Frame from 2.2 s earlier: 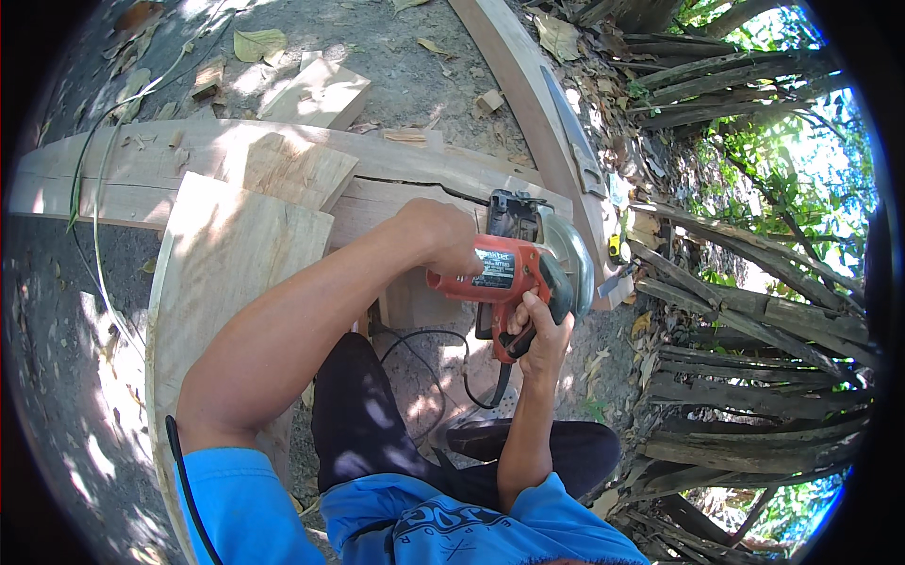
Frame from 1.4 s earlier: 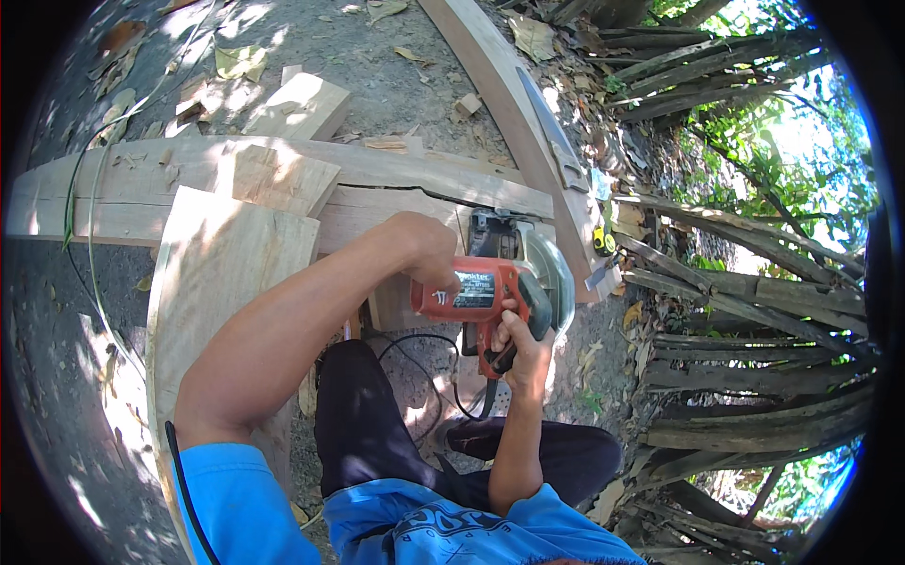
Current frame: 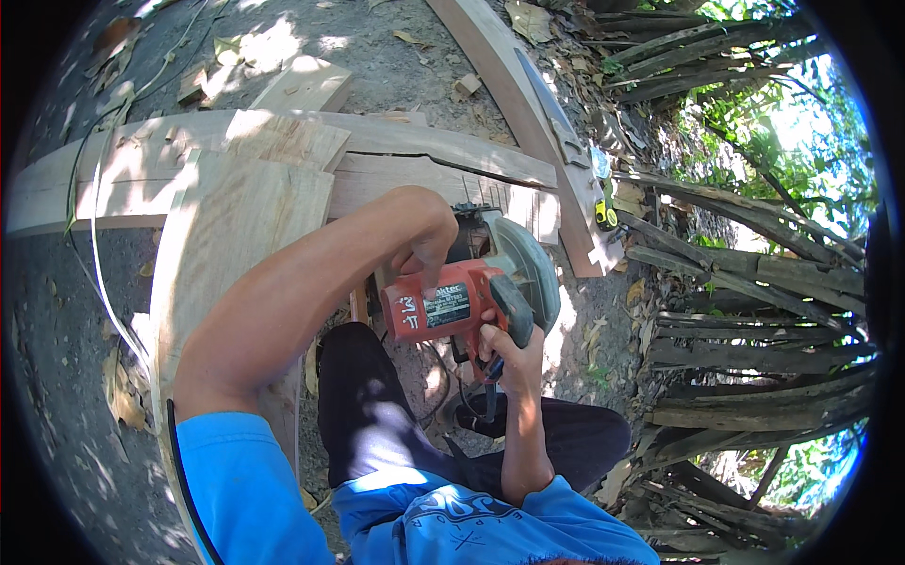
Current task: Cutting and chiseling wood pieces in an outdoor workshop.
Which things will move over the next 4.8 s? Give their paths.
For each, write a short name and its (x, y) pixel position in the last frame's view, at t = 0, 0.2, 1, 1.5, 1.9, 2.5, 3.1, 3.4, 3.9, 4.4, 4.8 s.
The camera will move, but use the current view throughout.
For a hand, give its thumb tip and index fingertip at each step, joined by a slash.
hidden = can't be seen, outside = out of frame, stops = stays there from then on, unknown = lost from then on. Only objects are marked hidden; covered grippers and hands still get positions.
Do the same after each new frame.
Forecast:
red circular saw: (474, 297) (471, 300) (469, 287) (469, 276) (468, 268) (465, 255) (461, 244) (460, 240) (459, 234) (461, 236) (471, 282)
left hand: (424, 303)/(402, 272) (423, 307)/(402, 276) (419, 292)/(401, 265) (419, 280)/(402, 252) (416, 271)/(401, 244) (415, 260)/(398, 232) (414, 246)/(400, 221) (413, 238)/(400, 214) (413, 235)/(397, 209) (415, 238)/(396, 212) (421, 288)/(403, 261)
right hand: (484, 329)/(486, 319) (486, 331)/(487, 329) (484, 319)/(486, 319) (483, 305)/(486, 304) unknown

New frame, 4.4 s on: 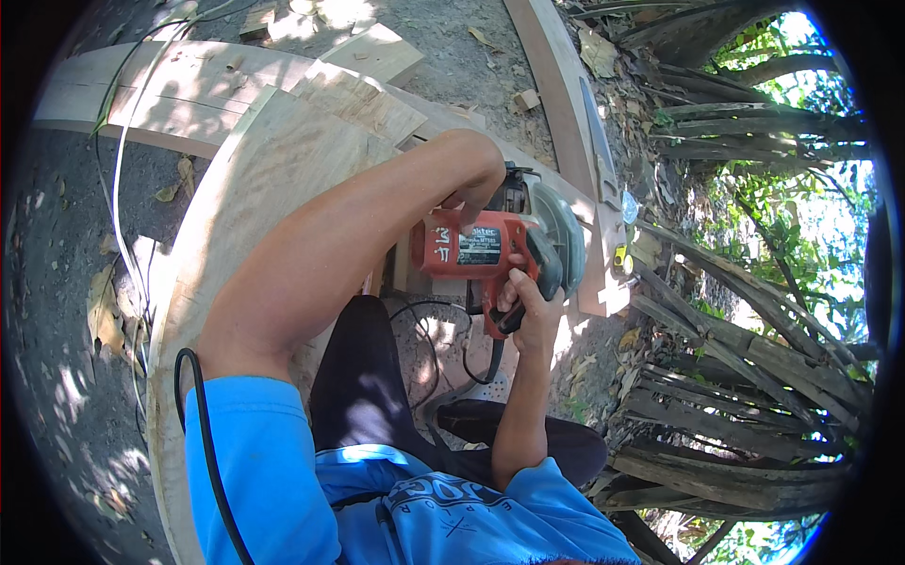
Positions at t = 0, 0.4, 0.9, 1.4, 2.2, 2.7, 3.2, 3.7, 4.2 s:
red circular saw: (502, 246) (502, 293) (553, 357) (612, 395) (520, 314) (513, 310) (513, 294) (516, 269) (516, 255)
left hand: (458, 236)/(443, 206) (451, 286)/(438, 255) (461, 204)/(427, 189) (461, 189)/(436, 166) (462, 307)/(443, 260) (459, 305)/(444, 262) (461, 292)/(447, 252) (468, 270)/(448, 229) (477, 260)/(452, 217)
right hand: (514, 275)/(515, 260) (505, 327)/(507, 310) (559, 395)/(561, 370) (615, 413)/(614, 405) (517, 339)/(516, 337) (515, 338)/(515, 339) (519, 324)/(520, 324) (527, 298)/(528, 296) (530, 282)/(533, 278)

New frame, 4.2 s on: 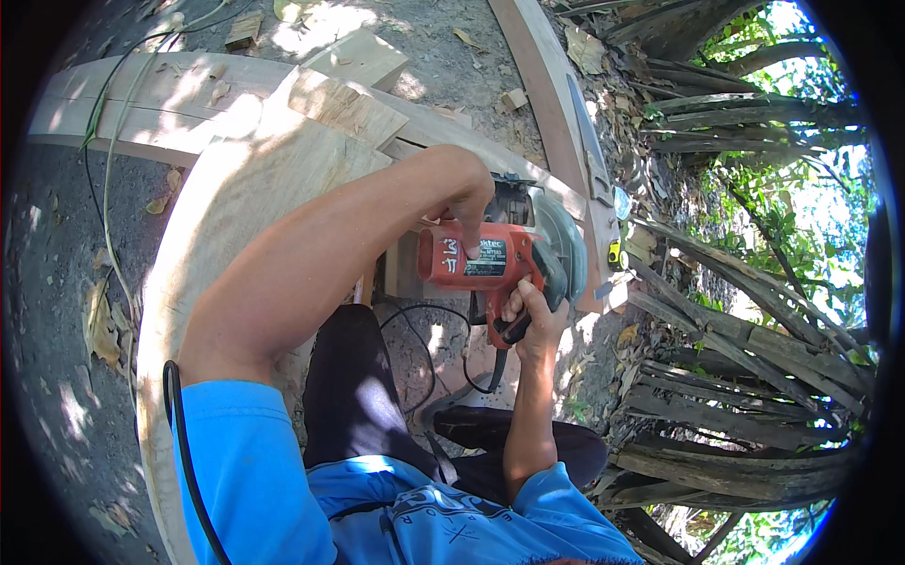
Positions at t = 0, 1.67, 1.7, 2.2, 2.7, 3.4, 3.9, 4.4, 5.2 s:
red circular saw: (506, 256) (508, 268) (509, 270) (508, 329) (590, 390) (551, 408) (569, 403) stops
chisel with black and yellow handle: (611, 284) (611, 284) (611, 284) (611, 284) (611, 284) (611, 284) (611, 284) (582, 320) (599, 359)
hammer with wooden handle: (541, 300) (541, 300) (541, 300) (541, 300) (541, 300) (541, 300) (541, 300) (541, 300) (517, 281)
left hand: (467, 262)/(440, 220) (463, 268)/(436, 226) (462, 271)/(435, 227) (457, 191)/(423, 172) (452, 165)/(429, 136) (416, 175)/(406, 138) (406, 136)/(385, 111) (531, 250)/(513, 239) (569, 362)/(559, 336)
right hand: (522, 283)/(525, 279) (518, 293)/(516, 284) (518, 295)/(516, 287) (506, 362)/(508, 350) (591, 389)/(590, 382) (511, 409)/(512, 413) (580, 293)/(565, 292) (531, 331)/(527, 324) (515, 301)/(527, 298)

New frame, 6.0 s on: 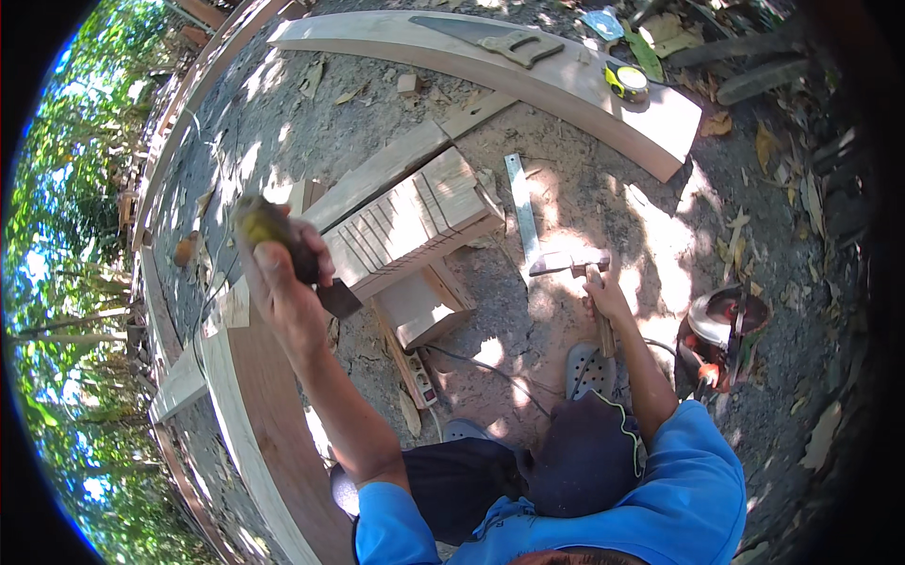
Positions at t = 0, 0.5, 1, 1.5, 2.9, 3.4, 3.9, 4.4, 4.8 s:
chisel with black and yellow handle: (293, 254) (336, 134) (397, 108) (435, 104) (490, 129) (486, 146) (302, 296) (501, 306) (464, 320)
hammer with wooden handle: (597, 292) (607, 295) (603, 297) (618, 276) (645, 97) (618, 203) (623, 280) (513, 276) (513, 276)
left hand: (261, 237)/(291, 203) (380, 127)/(352, 118) (445, 47)/(425, 51) (496, 73)/(466, 81) (556, 97)/(531, 86) (563, 119)/(535, 105) (359, 259)/(339, 240) (484, 317)/(483, 301) (493, 334)/(504, 331)
right hand: (588, 285)/(592, 288) (598, 290)/(610, 276) (596, 298)/(605, 282) (612, 266)/(614, 255) (637, 57)/(649, 55) (620, 178)/(629, 174) (625, 273)/(635, 264) (529, 252)/(504, 257) (477, 272)/(467, 278)

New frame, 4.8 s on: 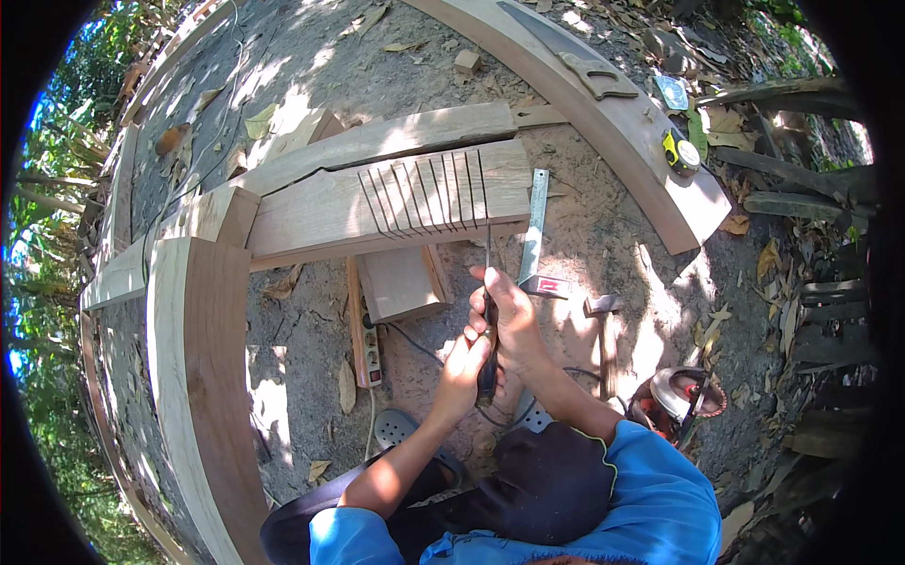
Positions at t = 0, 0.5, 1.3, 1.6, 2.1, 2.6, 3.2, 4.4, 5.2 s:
chisel with black and yellow handle: (488, 322) (483, 318) (534, 298) (496, 297) (516, 294) (530, 289) (532, 347) (469, 318) (468, 312)
left hand: (482, 339)/(490, 340) (477, 339)/(486, 336) (553, 333)/(574, 349) (499, 341)/(516, 362) (527, 342)/(537, 350) (542, 344)/(544, 347) (492, 241)/(475, 173) (468, 349)/(497, 365) (458, 335)/(503, 355)
right hand: (495, 273)/(475, 274) (492, 269)/(471, 271) (516, 259)/(499, 270) (497, 254)/(478, 256) (506, 249)/(487, 257) (511, 248)/(494, 257) (516, 315)/(505, 308) (463, 295)/(458, 286) (452, 279)/(458, 256)

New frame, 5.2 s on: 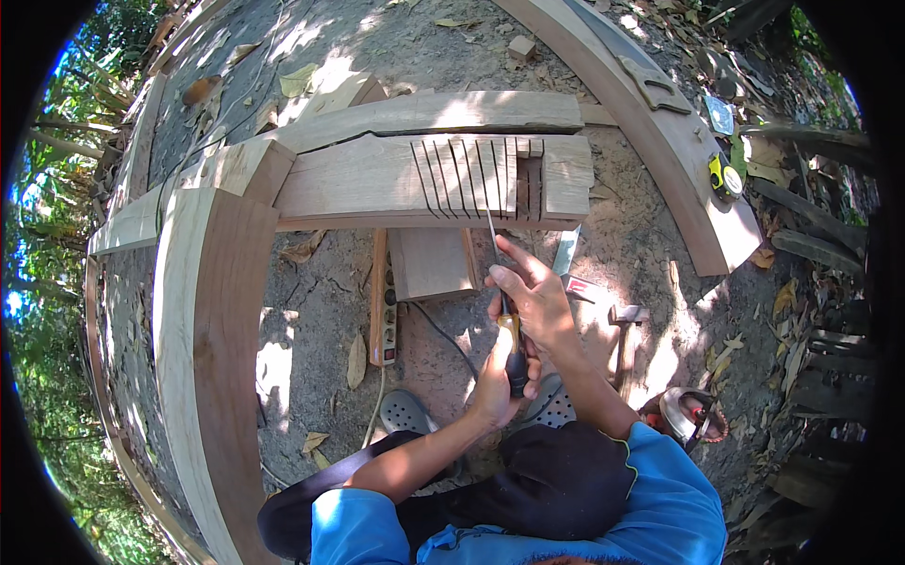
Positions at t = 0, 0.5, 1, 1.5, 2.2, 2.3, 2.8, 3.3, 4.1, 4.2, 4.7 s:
chisel with black and yellow handle: (505, 304) (486, 287) (483, 294) (584, 325) (512, 344) (499, 339) (495, 313) (475, 306) (485, 326) (501, 340) (473, 322)
small wood offcuts: (501, 178) (501, 178) (501, 178) (514, 190) (538, 299) (538, 299) hidden hidden hidden hidden hidden
small wood offcuts: hidden hidden hidden (457, 177) (457, 177) (457, 177) (457, 177) (457, 177) (483, 185) (501, 196) hidden
left hand: (490, 326)/(532, 352) (464, 302)/(502, 330) (461, 316)/(468, 340) (549, 233)/(537, 194) (473, 212)/(466, 148) (440, 210)/(417, 142) (457, 237)/(416, 165) (451, 236)/(413, 168) (502, 209)/(472, 144) (524, 214)/(504, 157) (412, 254)/(403, 244)
right hand: (496, 267)/(501, 243) (486, 261)/(467, 266) (488, 274)/(476, 282) (582, 319)/(577, 316) (505, 332)/(500, 335) (492, 319)/(482, 325) (484, 272)/(467, 290) (466, 269)/(452, 287) (483, 314)/(480, 319) (495, 336)/(492, 337) (464, 291)/(451, 305)

